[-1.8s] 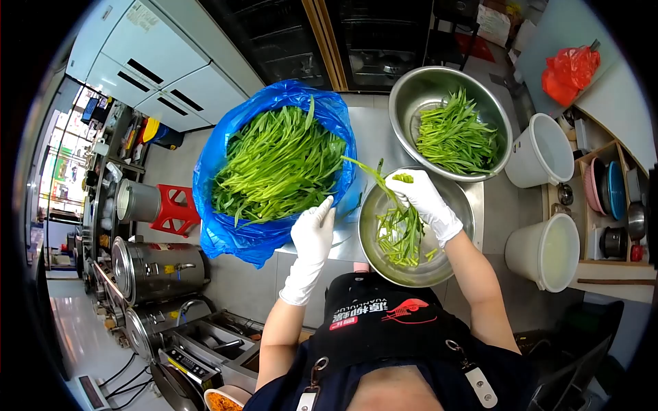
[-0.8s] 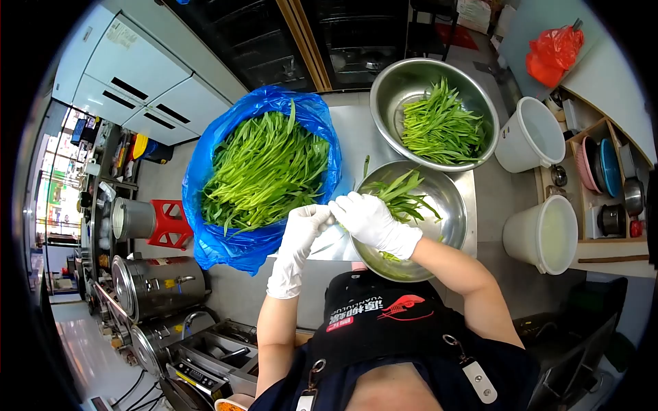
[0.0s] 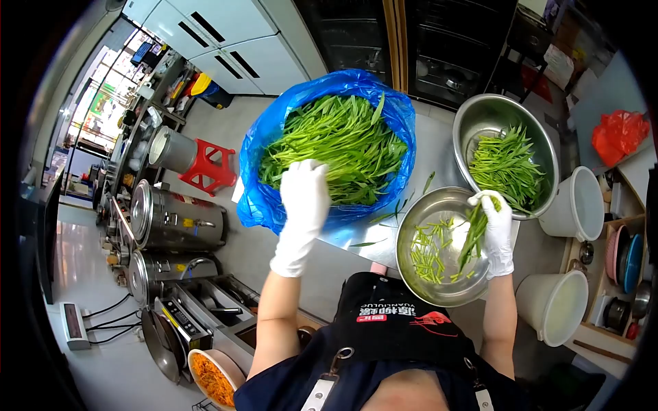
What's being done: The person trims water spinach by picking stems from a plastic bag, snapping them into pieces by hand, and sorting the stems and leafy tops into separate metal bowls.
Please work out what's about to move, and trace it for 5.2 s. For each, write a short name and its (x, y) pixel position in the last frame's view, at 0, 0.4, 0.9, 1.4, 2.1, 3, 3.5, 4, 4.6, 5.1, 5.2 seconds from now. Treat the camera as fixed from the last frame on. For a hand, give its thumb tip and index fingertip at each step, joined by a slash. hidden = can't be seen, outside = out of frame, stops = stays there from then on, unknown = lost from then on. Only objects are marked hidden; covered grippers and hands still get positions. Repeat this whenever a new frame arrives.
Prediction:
bunch of water spinach tops: (476, 230) (456, 225) (437, 223) (423, 200) (450, 211) (468, 244) (463, 252) (458, 231) (446, 257) (492, 250) (485, 249)
water spinach stem: hidden (338, 158) (355, 165) (380, 186) (413, 191) (432, 192) (421, 205) (424, 202) (431, 242) hidden hidden
left hand: (322, 174)/(326, 167) (301, 169)/(303, 164) (310, 191)/(307, 184) (331, 219)/(331, 216) (352, 200)/(351, 186) (395, 190)/(409, 169) (381, 191)/(385, 186) (383, 205)/(383, 202) (422, 237)/(428, 239) (321, 181)/(322, 179) (319, 182)/(320, 179)
right hand: (483, 197)/(477, 197) (457, 194)/(451, 196) (417, 194)/(414, 194) (385, 189)/(382, 177) (421, 193)/(422, 189) (439, 201)/(438, 200) (431, 216)/(429, 216) (435, 189)/(433, 188) (438, 229)/(433, 227) (510, 213)/(504, 212) (499, 214)/(494, 212)

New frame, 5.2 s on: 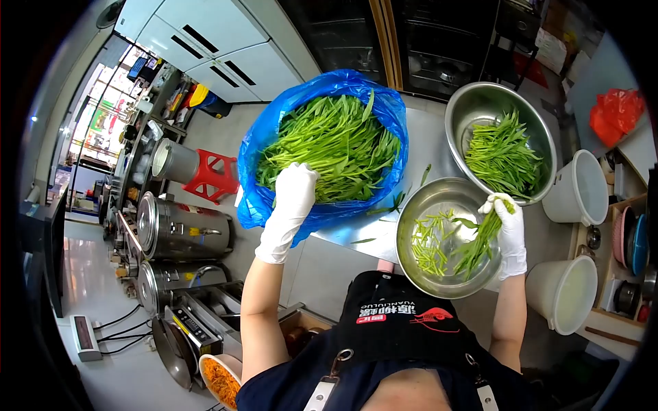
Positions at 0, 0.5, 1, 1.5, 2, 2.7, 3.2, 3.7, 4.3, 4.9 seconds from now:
bunch of water spinach tops: (483, 236) (469, 238) (431, 200) (463, 220) (477, 230) (457, 239) (437, 239) (425, 212) (405, 209) (407, 213)
water spinach stem: hidden (339, 167) (408, 190) hidden hidden hidden hidden hidden hidden hidden
small clump of water spinach stems: hidden hidden hidden hidden (328, 171) (337, 177) (295, 153) (321, 163) (373, 192) (371, 197)
left hand: (313, 180)/(314, 178) (303, 173)/(306, 166) (368, 211)/(373, 210) (411, 237)/(412, 227) (302, 173)/(298, 167) (307, 204)/(308, 199) (244, 192)/(242, 186) (261, 206)/(263, 201) (339, 217)/(336, 211) (331, 217)/(328, 217)
right hand: (495, 199)/(489, 198) (469, 200)/(465, 201) (384, 218)/(378, 203) (462, 184)/(458, 184) (479, 201)/(474, 200) (453, 206)/(450, 209) (424, 210)/(422, 211) (398, 188)/(399, 182) (358, 223)/(344, 202) (392, 168)/(390, 170)

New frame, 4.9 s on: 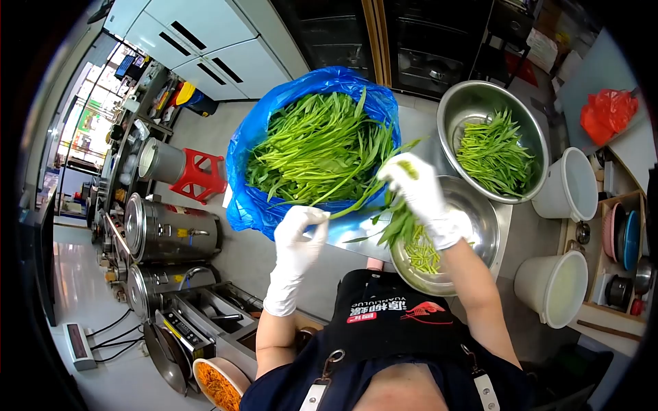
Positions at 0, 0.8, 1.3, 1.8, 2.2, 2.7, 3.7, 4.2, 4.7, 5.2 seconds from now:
bunch of water spinach tops: (403, 214) (423, 195) (409, 217) (403, 245) (488, 210) (453, 227) (425, 230) (464, 219) (435, 222) (442, 192)
small clump of water spinach stems: (366, 197) (361, 216) (374, 206) (367, 215) hidden hidden hidden hidden hidden hidden
water spinach stem: hidden hidden hidden hidden hidden (337, 170) (412, 231) hidden hidden hidden
water spinach stem: hidden hidden hidden hidden hidden hidden hidden (335, 171) (364, 163) (379, 181)
left hand: (325, 219)/(323, 219) (310, 240)/(306, 237) (325, 227)/(321, 224) (344, 226)/(339, 224) (382, 235)/(383, 211) (309, 201)/(304, 194) (393, 237)/(399, 230) (306, 178)/(306, 174) (322, 189)/(324, 189) (329, 205)/(329, 205)
right hand: (388, 168)/(385, 170) (378, 211)/(373, 204) (390, 184)/(388, 181) (372, 216)/(369, 216) (502, 171)/(495, 171) (463, 183)/(460, 181) (420, 198)/(416, 197) (467, 192)/(463, 192) (427, 187)/(429, 182) (400, 184)/(396, 173)

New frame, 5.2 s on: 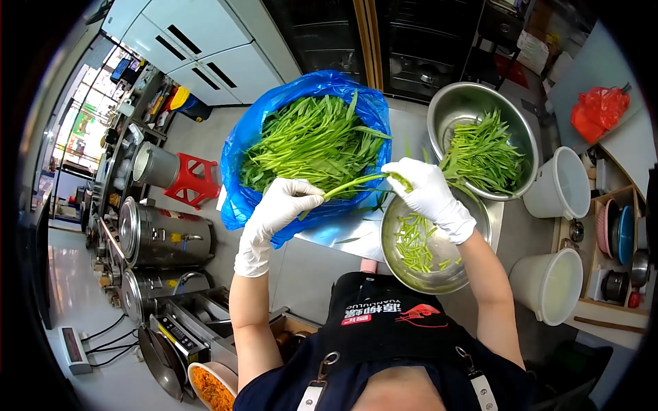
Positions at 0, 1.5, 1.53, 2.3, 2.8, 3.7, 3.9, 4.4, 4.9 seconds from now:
bunch of water spinach tops: (432, 187) (428, 206) (425, 206) (417, 187) (441, 207) (462, 219) (459, 222) (425, 220) (433, 180)
water spinach stem: (370, 178) (382, 184) (382, 184) (387, 190) hidden hidden hidden hidden hidden
water spinach stem: hidden hidden hidden hidden hidden (293, 148) (289, 143) (297, 148) (355, 180)
left hand: (322, 202)/(322, 202) (344, 207)/(345, 203) (346, 206)/(347, 202) (349, 201)/(355, 205) (388, 224)/(396, 216) (259, 161)/(259, 159) (252, 151)/(251, 148) (256, 175)/(253, 171) (301, 194)/(300, 191)
right hand: (391, 180)/(386, 170) (415, 172)/(412, 168) (415, 170)/(412, 167) (370, 210)/(362, 193) (445, 171)/(442, 169) (474, 181)/(471, 181) (470, 183)/(466, 181) (417, 188)/(413, 187) (381, 182)/(377, 170)

